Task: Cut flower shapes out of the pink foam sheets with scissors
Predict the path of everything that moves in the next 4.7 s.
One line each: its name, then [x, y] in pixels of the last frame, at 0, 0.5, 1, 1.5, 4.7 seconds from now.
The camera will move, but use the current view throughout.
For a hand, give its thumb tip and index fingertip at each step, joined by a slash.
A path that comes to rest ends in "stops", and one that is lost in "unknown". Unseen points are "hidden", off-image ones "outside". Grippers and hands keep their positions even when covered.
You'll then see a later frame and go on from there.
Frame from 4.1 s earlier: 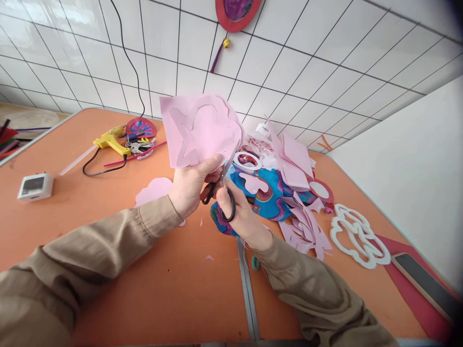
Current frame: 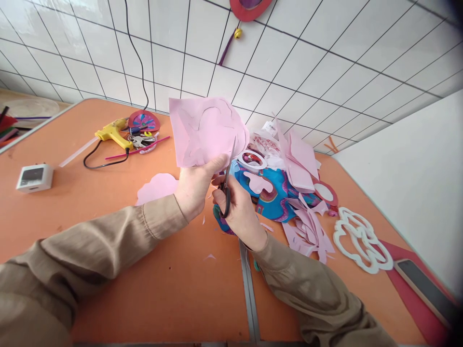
left hand: [228, 156]/[218, 153] [226, 156]/[221, 161] [228, 157]/[226, 158] [228, 159]/[224, 161] unknown

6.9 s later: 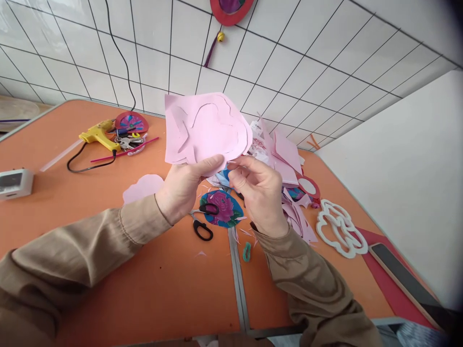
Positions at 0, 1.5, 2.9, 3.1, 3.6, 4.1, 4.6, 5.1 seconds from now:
pink foam sheet with flower template: [207, 129] [201, 128] [217, 136] [212, 133] [196, 112] [163, 80] [171, 96] [196, 124]
black-handled scissors: [197, 218] [197, 218] [197, 218] [197, 218] [194, 216] [220, 214] [238, 165] [234, 168]
right hand: [227, 170]/[229, 164] [226, 170]/[225, 181] [241, 160]/[241, 169] [262, 146]/[247, 158] [204, 223]/[201, 212] [231, 216]/[216, 201] [244, 179]/[222, 168] [228, 183]/[218, 175]

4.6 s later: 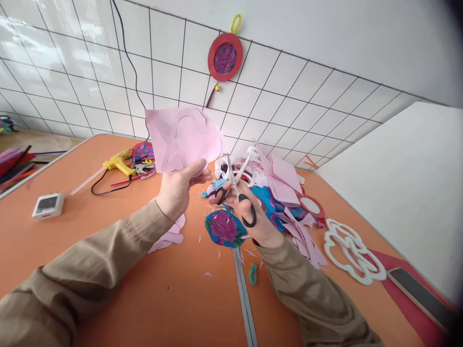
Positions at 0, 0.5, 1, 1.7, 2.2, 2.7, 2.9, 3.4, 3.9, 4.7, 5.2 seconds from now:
pink foam sheet with flower template: [183, 138] [202, 155] [204, 159] [204, 159] [204, 159] [204, 159] [204, 159] [204, 157] [203, 156] stops
left hand: [208, 158]/[203, 164] [219, 175]/[214, 182] [221, 181]/[220, 189] [222, 181]/[220, 189] [221, 180]/[218, 189] [222, 180]/[219, 190] [222, 180]/[219, 189] [221, 179]/[217, 188] [221, 178]/[218, 187] [220, 177]/[216, 184] [220, 177]/[216, 183]
right hand: [241, 200]/[224, 190] [228, 203]/[221, 196] [224, 207]/[220, 198] [224, 203]/[221, 196] stops

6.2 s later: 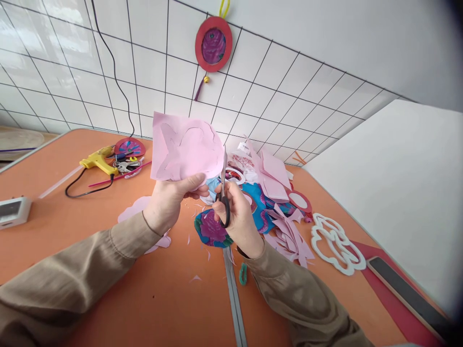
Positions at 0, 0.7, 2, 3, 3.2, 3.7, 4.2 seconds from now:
pink foam sheet with flower template: [187, 147] [186, 146] [185, 137] [185, 136] [185, 137] [185, 139] [200, 156]
black-handled scissors: [223, 189] [224, 188] [232, 185] [235, 184] [241, 181] [238, 189] [248, 223]
left hand: [206, 173]/[202, 181] [207, 172]/[201, 179] [205, 168]/[198, 174] [203, 167]/[195, 175] [204, 167]/[196, 174] [204, 169]/[196, 176] [204, 189]/[192, 193]
right hand: [209, 200]/[215, 194] [209, 200]/[216, 195] [221, 198]/[225, 194] [225, 195]/[230, 194] [229, 191]/[233, 190] [236, 213]/[232, 195] [271, 235]/[250, 231]

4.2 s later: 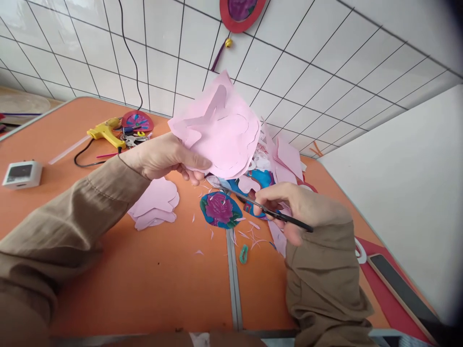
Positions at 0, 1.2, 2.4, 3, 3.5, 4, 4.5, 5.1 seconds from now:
pink foam sheet with flower template: [217, 128] [210, 121] [218, 138] [219, 141] [219, 142] [219, 142] [216, 140] [215, 139]
black-handled scissors: [260, 206] [256, 199] [250, 194] [250, 195] [250, 195] [250, 195] [250, 193] [249, 191]
left hand: [218, 166]/[203, 170] [210, 158]/[197, 161] [205, 176]/[197, 171] [202, 178]/[200, 172] [203, 179]/[197, 174] [202, 179]/[197, 176] [205, 177]/[198, 172] [206, 176]/[199, 169]
right hand: [288, 220]/[260, 215] [300, 220]/[255, 218] [275, 220]/[252, 210] [268, 219]/[252, 210] [266, 217]/[250, 211] [266, 216]/[253, 212] [263, 213]/[253, 210] [261, 211]/[252, 208]

